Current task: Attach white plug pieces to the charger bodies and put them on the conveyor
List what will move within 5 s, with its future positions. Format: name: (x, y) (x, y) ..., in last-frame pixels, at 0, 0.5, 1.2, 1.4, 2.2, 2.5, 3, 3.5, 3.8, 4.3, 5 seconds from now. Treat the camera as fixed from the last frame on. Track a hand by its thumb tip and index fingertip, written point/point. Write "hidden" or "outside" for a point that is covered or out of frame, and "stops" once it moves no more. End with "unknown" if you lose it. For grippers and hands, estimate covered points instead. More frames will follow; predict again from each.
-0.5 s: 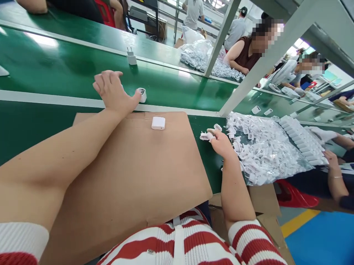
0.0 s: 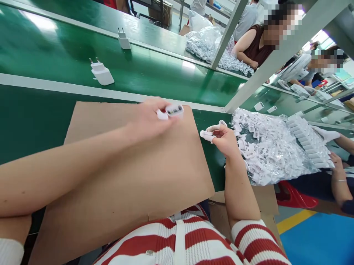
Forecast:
white charger body: (173, 111) (182, 140) (177, 140) (178, 140) (181, 141) (182, 140) (182, 140) (184, 140) (182, 141) stops
small white plug piece: (205, 135) (191, 133) (179, 138) (179, 139) (179, 140) (178, 139) (179, 139) (181, 137) (178, 140) stops
left hand: (177, 115)/(173, 111) (185, 147)/(182, 140) (183, 146)/(179, 145) (183, 146)/(179, 145) (183, 147)/(182, 145) (184, 146)/(181, 146) (184, 146)/(181, 146) (183, 146)/(179, 146) stops
right hand: (204, 138)/(206, 131) (193, 135)/(196, 127) (192, 140)/(182, 139) (192, 141)/(180, 138) (189, 140)/(179, 139) (186, 139)/(179, 136) (187, 138)/(180, 136) (187, 137)/(181, 132) (186, 139)/(178, 136) (188, 137)/(180, 137) (190, 139)/(180, 139)

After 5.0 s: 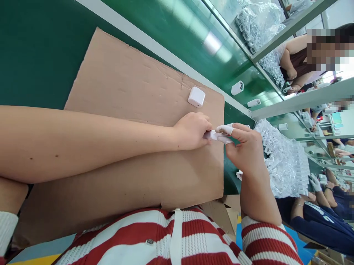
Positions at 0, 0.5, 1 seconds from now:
white charger body: (210, 135) (208, 134) (215, 61)
left hand: (210, 141)/(204, 139) (211, 140)/(205, 139) (216, 79)/(211, 68)
right hand: (226, 138)/(215, 133) (223, 141)/(215, 132) (244, 136)/(244, 130)

